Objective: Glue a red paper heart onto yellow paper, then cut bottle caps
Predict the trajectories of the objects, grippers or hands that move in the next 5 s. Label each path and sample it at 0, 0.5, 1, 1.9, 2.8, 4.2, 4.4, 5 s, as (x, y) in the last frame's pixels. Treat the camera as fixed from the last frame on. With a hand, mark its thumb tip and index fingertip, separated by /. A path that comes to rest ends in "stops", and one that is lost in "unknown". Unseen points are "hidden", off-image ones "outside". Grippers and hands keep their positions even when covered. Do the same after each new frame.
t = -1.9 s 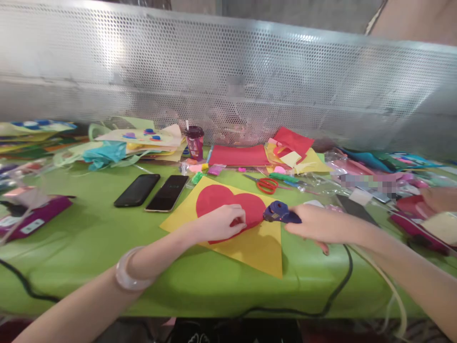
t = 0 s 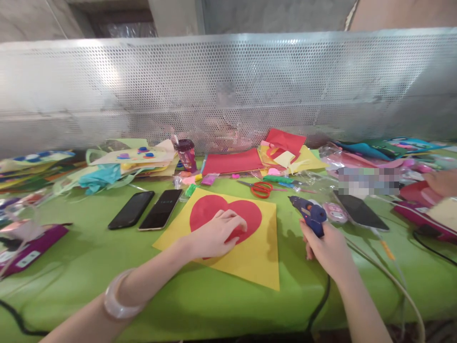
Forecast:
blue hot glue gun: (310, 212) (309, 212) (309, 213) (311, 214) (311, 215) (313, 213) (318, 230) (295, 269)
red paper heart: (224, 220) (224, 220) (224, 220) (225, 221) (239, 237) (223, 245) stops
yellow paper sheet: (225, 233) (225, 233) (225, 233) (225, 232) (228, 248) (214, 252) stops
left hand: (235, 236)/(243, 233) (226, 237)/(240, 230) (227, 232)/(240, 222) (240, 227)/(251, 218) (226, 249)/(241, 245) (239, 265)/(241, 254) (243, 264)/(245, 255) (238, 257)/(238, 259)
right hand: (300, 222)/(303, 232) (299, 224)/(305, 235) (299, 223)/(304, 234) (299, 222)/(306, 235) (300, 223)/(306, 236) (299, 223)/(307, 239) (301, 240)/(307, 259) unknown

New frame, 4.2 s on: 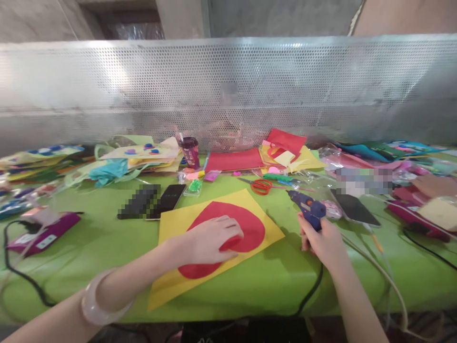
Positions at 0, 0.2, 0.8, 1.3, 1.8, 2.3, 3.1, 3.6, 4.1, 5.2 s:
blue hot glue gun: (309, 208) (312, 223) (289, 257) (268, 289) (261, 283) (262, 283) (266, 283) (268, 283) (273, 286) (318, 263)
left hand: (239, 253)/(240, 243) (242, 252)/(244, 245) (238, 247)/(237, 249) stops
right hand: (296, 217)/(303, 232) (296, 231)/(301, 249) unknown

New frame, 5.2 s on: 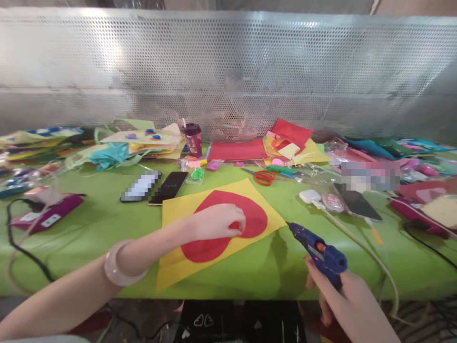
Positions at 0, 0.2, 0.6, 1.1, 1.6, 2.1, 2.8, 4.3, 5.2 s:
blue hot glue gun: (320, 252) (319, 252) (321, 254) (317, 256) (318, 258) (322, 262) (329, 264) (317, 263) (312, 271)
red paper heart: (225, 222) (225, 222) (226, 223) (226, 223) (226, 223) (225, 224) (227, 225) (235, 220) (234, 212)
yellow paper sheet: (218, 229) (218, 229) (218, 229) (218, 229) (218, 229) (218, 230) (224, 227) (227, 226) (225, 219)
left hand: (242, 232)/(240, 236) (242, 233)/(240, 236) (228, 222)/(236, 233) (227, 229)/(239, 237) (225, 232)/(240, 240) (231, 234)/(250, 241) (250, 251)/(265, 243) (238, 233)/(241, 206) (222, 242)/(232, 237)
right hand: (306, 260)/(314, 289) (306, 261)/(314, 290) (305, 261)/(313, 290) (302, 263)/(310, 290) (304, 264)/(312, 293) (307, 269)/(311, 293) (308, 269)/(319, 303) (300, 268)/(294, 270) (293, 276)/(287, 282)

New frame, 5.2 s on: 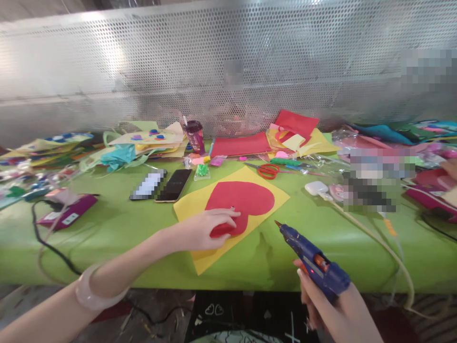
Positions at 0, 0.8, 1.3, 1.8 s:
blue hot glue gun: (318, 263) (271, 242) stops
left hand: (226, 236)/(236, 231) (223, 227)/(216, 231) stops
right hand: (297, 268)/(293, 274) (262, 250)/(272, 268) (263, 251)/(269, 266) (263, 251)/(272, 269)

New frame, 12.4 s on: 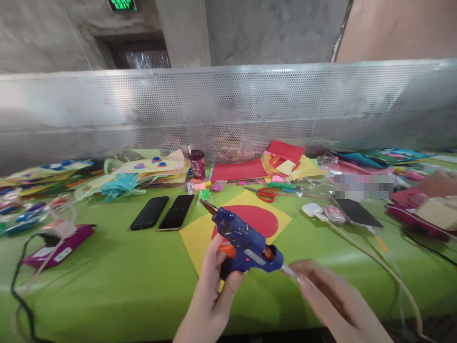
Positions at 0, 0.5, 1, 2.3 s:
blue hot glue gun: (244, 243) (256, 245) (262, 241) (277, 243)
translucent glue stick: hidden hidden (319, 275) (344, 281)
left hand: (233, 266)/(224, 233) (247, 270)/(237, 238) (257, 266)/(238, 234) (276, 269)/(252, 240)

